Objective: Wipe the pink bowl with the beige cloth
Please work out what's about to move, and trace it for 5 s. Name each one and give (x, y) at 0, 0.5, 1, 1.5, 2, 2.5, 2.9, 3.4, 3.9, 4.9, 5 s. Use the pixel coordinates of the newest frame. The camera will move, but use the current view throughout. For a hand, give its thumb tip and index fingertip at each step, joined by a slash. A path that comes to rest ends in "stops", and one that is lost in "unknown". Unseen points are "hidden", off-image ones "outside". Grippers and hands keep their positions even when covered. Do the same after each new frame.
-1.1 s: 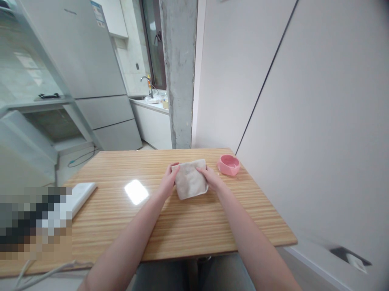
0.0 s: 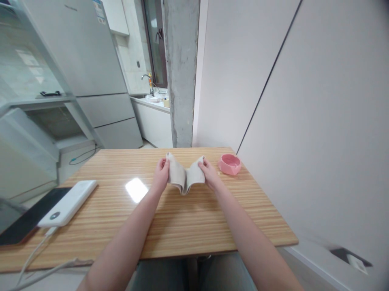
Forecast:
pink bowl: (230, 165) (230, 165) (230, 165) (230, 165) (230, 165) (230, 165) (230, 165) (230, 165) (230, 164) (186, 168) (184, 171)
beige cloth: (185, 178) (184, 172) (184, 172) (180, 174) (182, 172) (239, 192) (244, 193) stops
left hand: (168, 159)/(170, 162) (161, 169)/(160, 172) (161, 168)/(159, 163) (191, 178)/(190, 176) (192, 178)/(193, 175) (184, 174)/(186, 168) (188, 179)/(189, 181) (187, 184)/(192, 181) (187, 179)/(190, 176) (188, 183)/(187, 178) (186, 184)/(183, 182)
right hand: (198, 162)/(198, 163) (207, 170)/(208, 169) (207, 171)/(205, 168) (187, 180)/(186, 176) (191, 171)/(189, 175) (252, 191)/(247, 188) (228, 175)/(226, 168) (187, 181)/(179, 176) (220, 161)/(219, 156) (185, 182)/(187, 181) (183, 184)/(184, 182)

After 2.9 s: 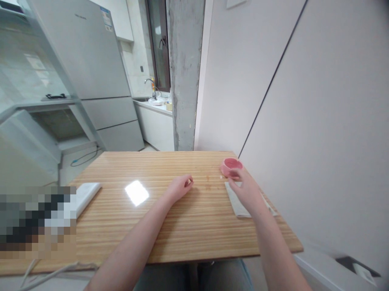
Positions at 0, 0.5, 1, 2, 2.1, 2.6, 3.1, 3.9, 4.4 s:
pink bowl: (232, 167) (232, 167) (234, 169) (191, 172) (189, 175) (126, 166) (123, 172) stops
beige cloth: (244, 201) (244, 201) (244, 201) (244, 201) (244, 201) (244, 201) (244, 201) (189, 197) hidden
left hand: (192, 184)/(193, 185) (191, 188)/(196, 185) (191, 183)/(194, 180) (192, 188)/(191, 183) (190, 188)/(187, 186) (135, 171)/(129, 172) (131, 176)/(126, 175) (182, 191)/(174, 175) unknown
right hand: (233, 180)/(230, 173) (191, 186)/(183, 180) (224, 166)/(222, 161) (190, 186)/(191, 185) (188, 189)/(188, 186) (195, 177)/(192, 169) (219, 177)/(217, 175) (188, 177)/(188, 173) (190, 175)/(190, 176)

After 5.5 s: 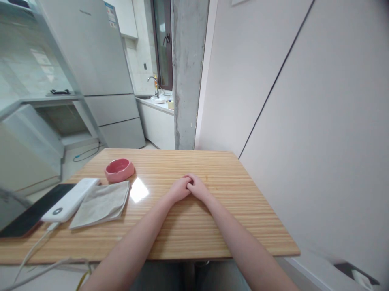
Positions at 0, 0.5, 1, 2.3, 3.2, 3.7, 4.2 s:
pink bowl: (119, 171) (119, 171) (120, 169) (192, 182) (192, 181) (195, 177) (197, 172)
beige cloth: (102, 204) (102, 204) (102, 204) (102, 204) (145, 195) (189, 176) (192, 173)
left hand: (190, 189)/(195, 186) (190, 185)/(194, 184) (132, 166)/(125, 169) (151, 181)/(157, 173) (142, 187)/(142, 185) (202, 185)/(198, 179) (199, 186)/(196, 188)
right hand: (190, 186)/(183, 180) (189, 183)/(183, 176) (190, 170)/(188, 171) (199, 174)/(195, 168) (198, 174)/(195, 168) (198, 172)/(193, 170) (197, 170)/(194, 169)

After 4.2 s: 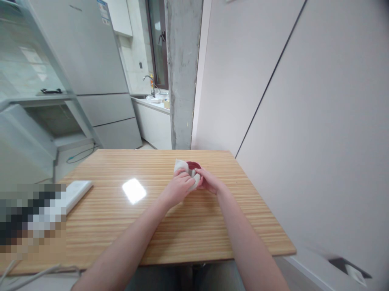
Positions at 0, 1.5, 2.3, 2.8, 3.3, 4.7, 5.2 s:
beige cloth: (187, 173) (182, 170) (189, 173) (183, 169) (188, 170) (185, 167) (181, 166)
left hand: (194, 187)/(191, 188) (188, 182)/(188, 183) (190, 187)/(191, 188) (194, 182)/(194, 181) (190, 186)/(191, 187) (189, 184)/(197, 177) (191, 180)/(194, 172)
right hand: (193, 170)/(189, 169) (193, 168)/(197, 160) (196, 167)/(196, 166) (194, 167)/(198, 165) (196, 165)/(196, 165) (196, 166)/(197, 161) unknown

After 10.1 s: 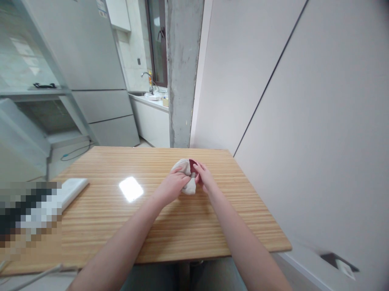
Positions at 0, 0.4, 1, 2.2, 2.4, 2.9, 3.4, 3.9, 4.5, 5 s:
pink bowl: (191, 171) (185, 170) (192, 170) (190, 174) (190, 175) (186, 171) (185, 178) (193, 173) (192, 171) (198, 174)
beige cloth: (185, 174) (179, 171) (186, 174) (181, 174) (183, 176) (180, 173) (164, 159) (186, 167) (186, 171) (189, 173)
left hand: (183, 186)/(191, 186) (186, 180)/(189, 180) (186, 188)/(195, 184) (184, 186)/(190, 181) (184, 188)/(192, 186) (186, 183)/(190, 182) (164, 163)/(166, 157) (186, 177)/(192, 165) (184, 184)/(194, 177) (186, 185)/(196, 186)

